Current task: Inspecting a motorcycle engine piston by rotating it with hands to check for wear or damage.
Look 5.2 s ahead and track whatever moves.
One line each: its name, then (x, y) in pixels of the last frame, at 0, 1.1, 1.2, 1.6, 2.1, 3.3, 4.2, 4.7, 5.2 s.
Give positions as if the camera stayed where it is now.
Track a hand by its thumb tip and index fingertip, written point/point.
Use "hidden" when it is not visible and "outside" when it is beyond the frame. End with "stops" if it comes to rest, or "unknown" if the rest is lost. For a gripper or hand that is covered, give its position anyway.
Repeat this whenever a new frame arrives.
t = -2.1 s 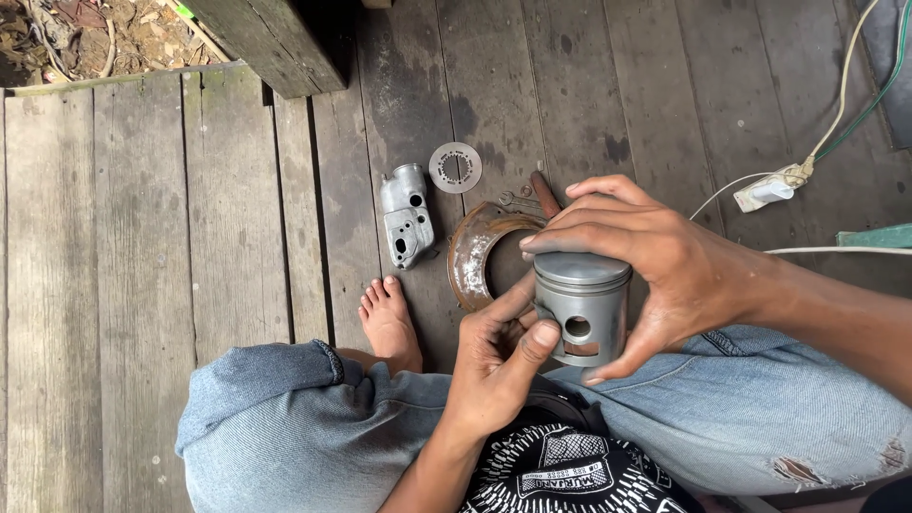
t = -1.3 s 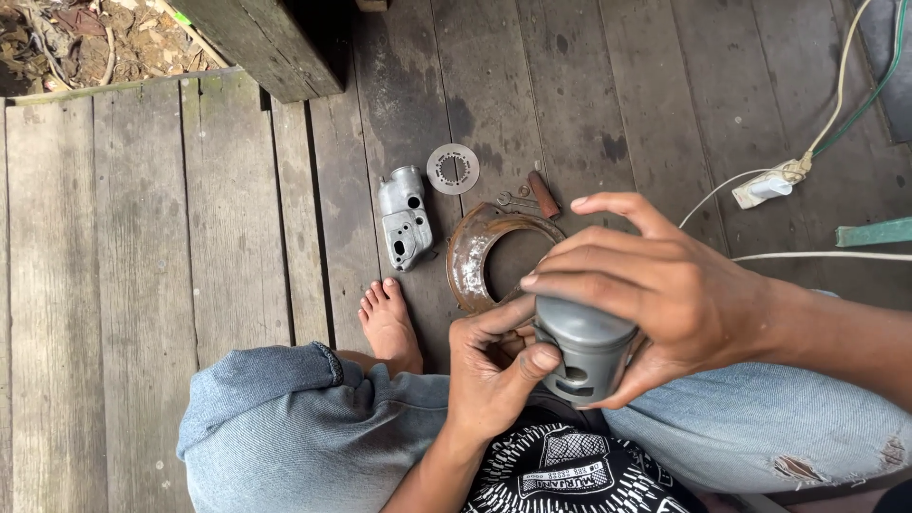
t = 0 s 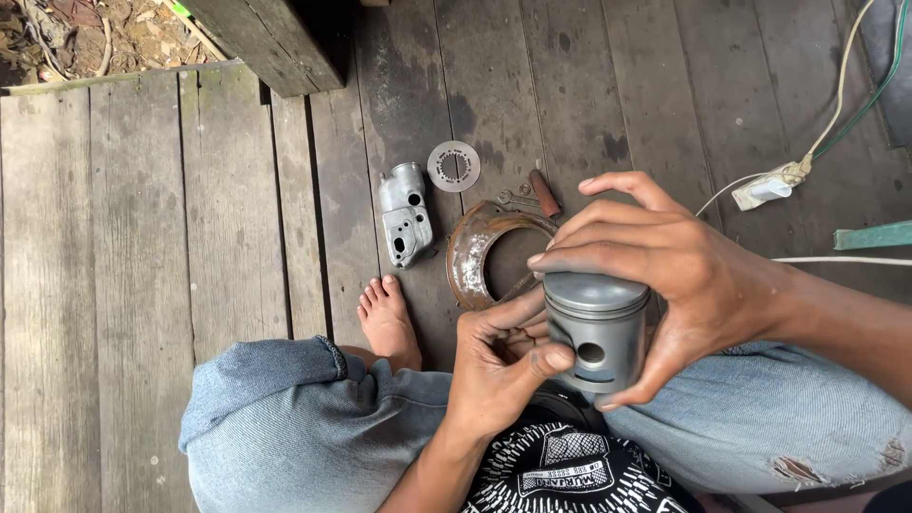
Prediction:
grey metal piston: (594, 332) (614, 336) (607, 346) (595, 359) (613, 345) (603, 340) (586, 356) (614, 340) (626, 347)
small dark sandpaper piece: (557, 335) (566, 347) (563, 347) (552, 343) (563, 345) (556, 335) (537, 324) (559, 339) (559, 345)
left hand: (573, 362)/(564, 282) (576, 380)/(574, 288) (571, 376)/(565, 297) (557, 365)/(550, 307) (566, 375)/(561, 296) (563, 359)/(553, 294) (547, 351)/(541, 294) (566, 360)/(568, 288) (567, 367)/(574, 295)
right hand: (608, 397)/(539, 273) (624, 408)/(557, 273) (606, 410)/(550, 284) (591, 412)/(542, 299) (610, 417)/(551, 280) (601, 410)/(545, 274) (581, 416)/(543, 296) (612, 413)/(562, 283) (620, 423)/(579, 288)

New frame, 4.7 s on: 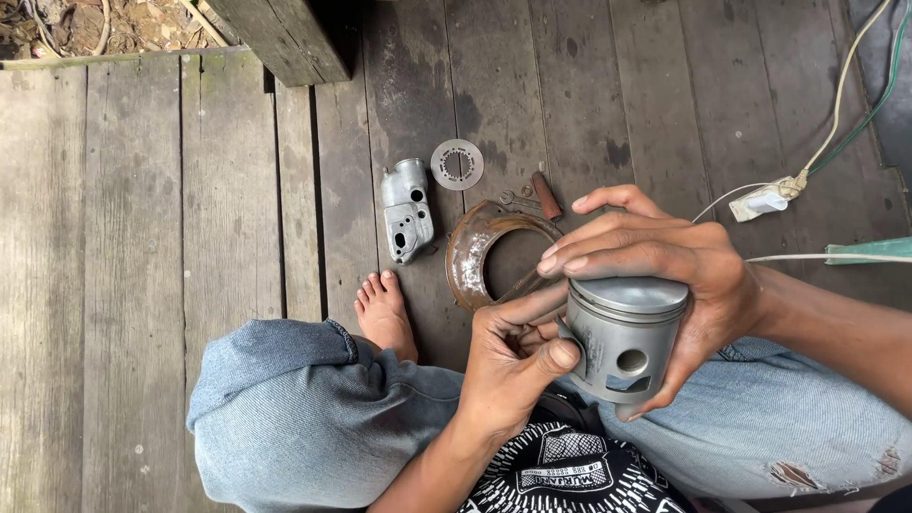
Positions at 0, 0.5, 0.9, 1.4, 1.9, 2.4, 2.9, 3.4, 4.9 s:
grey metal piston: (624, 338) (637, 344) (620, 359) (642, 343) (638, 349) (620, 366) (623, 364) (633, 349) (630, 367)
small dark sandpaper piece: (569, 335) (569, 341) (576, 356) (582, 344) (581, 349) hidden hidden hidden hidden
left hand: (577, 355)/(578, 287) (579, 362)/(584, 294) (583, 378)/(589, 300) (584, 363)/(603, 306) (584, 369)/(608, 311) (572, 355)/(600, 327) (573, 357)/(601, 323) (598, 387)/(629, 329) (589, 373)/(617, 322)
right hand: (619, 409)/(579, 279) (627, 419)/(597, 283) (605, 412)/(571, 306) (620, 399)/(601, 277) (622, 409)/(589, 287) (616, 427)/(569, 310) (613, 423)/(575, 309) (618, 408)/(585, 284) (620, 422)/(579, 303)

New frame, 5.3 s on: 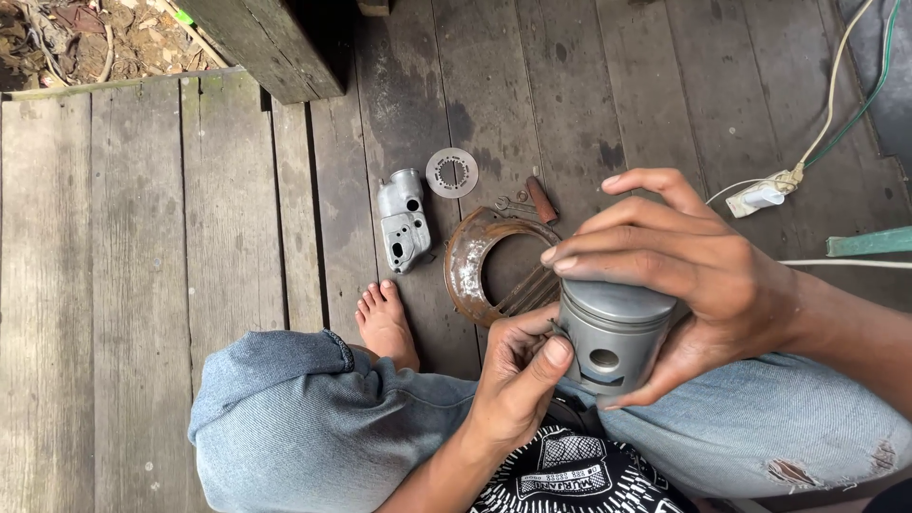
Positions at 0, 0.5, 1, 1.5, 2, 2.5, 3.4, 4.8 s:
left hand: (569, 349)/(602, 323) (570, 353)/(589, 313) (564, 347)/(590, 315) (557, 342)/(586, 315) (557, 337)/(594, 317) (567, 340)/(604, 321) (575, 347)/(606, 320) (569, 341)/(600, 304)
right hand: (601, 397)/(570, 274) (627, 447)/(560, 285) (596, 392)/(563, 286) (582, 389)/(545, 311) (582, 384)/(553, 307) (590, 379)/(571, 288) (593, 376)/(582, 286) (597, 375)/(571, 277)

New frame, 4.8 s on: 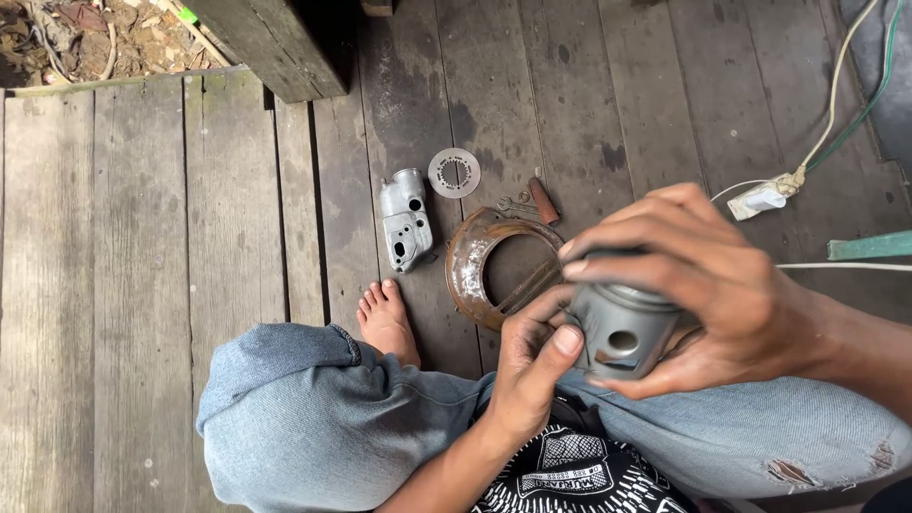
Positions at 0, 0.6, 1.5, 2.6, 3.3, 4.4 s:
grey metal piston: (621, 325) (627, 322) (614, 332) (616, 322) (595, 343) (603, 333)
left hand: (574, 339)/(605, 302) (583, 344)/(607, 303) (580, 354)/(599, 295) (579, 346)/(601, 297) (551, 341)/(584, 312) (561, 338)/(588, 287)
right hand: (602, 373)/(579, 274) (607, 370)/(592, 272) (589, 376)/(585, 311) (594, 363)/(593, 283) (578, 377)/(546, 309) (580, 371)/(567, 293)

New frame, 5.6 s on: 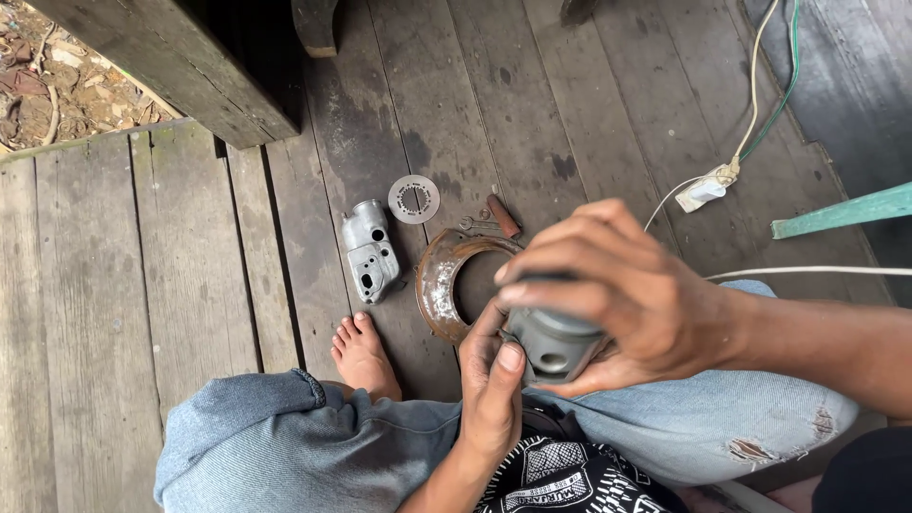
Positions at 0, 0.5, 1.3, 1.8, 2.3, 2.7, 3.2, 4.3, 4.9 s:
grey metal piston: (554, 333) (560, 328) (573, 322) (564, 324) (564, 323) (552, 346) (555, 346) (570, 321) (556, 344)
right hand: (538, 381)/(513, 298) (539, 376)/(530, 284) (547, 368)/(551, 279) (541, 374)/(538, 279) (544, 374)/(545, 280) (545, 389)/(507, 302) (547, 394)/(511, 301) (549, 373)/(549, 274) (545, 393)/(517, 297)

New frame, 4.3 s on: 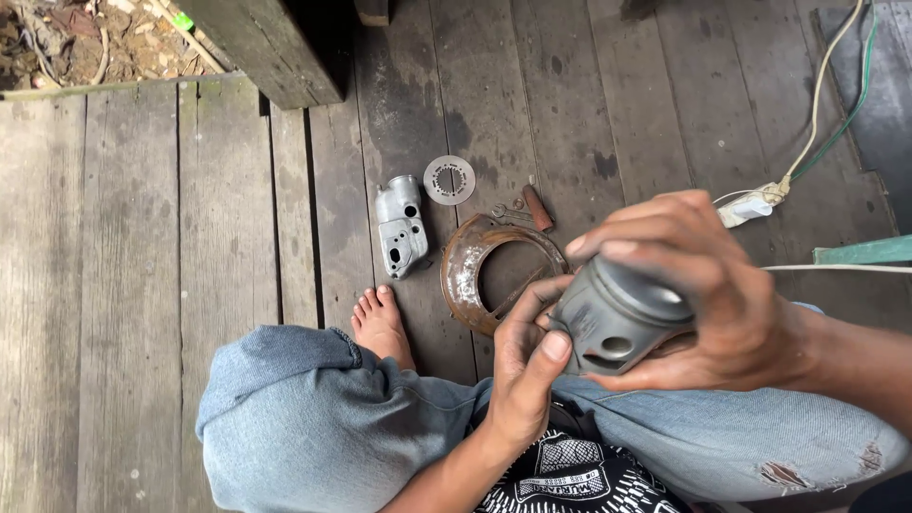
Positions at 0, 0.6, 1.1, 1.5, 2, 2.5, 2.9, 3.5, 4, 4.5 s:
grey metal piston: (618, 316) (600, 338) (597, 338) (613, 303) (619, 306) (623, 304) (605, 330) (595, 345) (620, 334) (597, 347)
right hand: (587, 367)/(614, 263) (579, 386)/(572, 285) (576, 384)/(567, 280) (586, 359)/(597, 222) (587, 359)/(627, 237) (598, 363)/(642, 227) (589, 387)/(614, 307) (579, 383)/(586, 338) (597, 386)/(638, 319) (583, 398)/(584, 337)

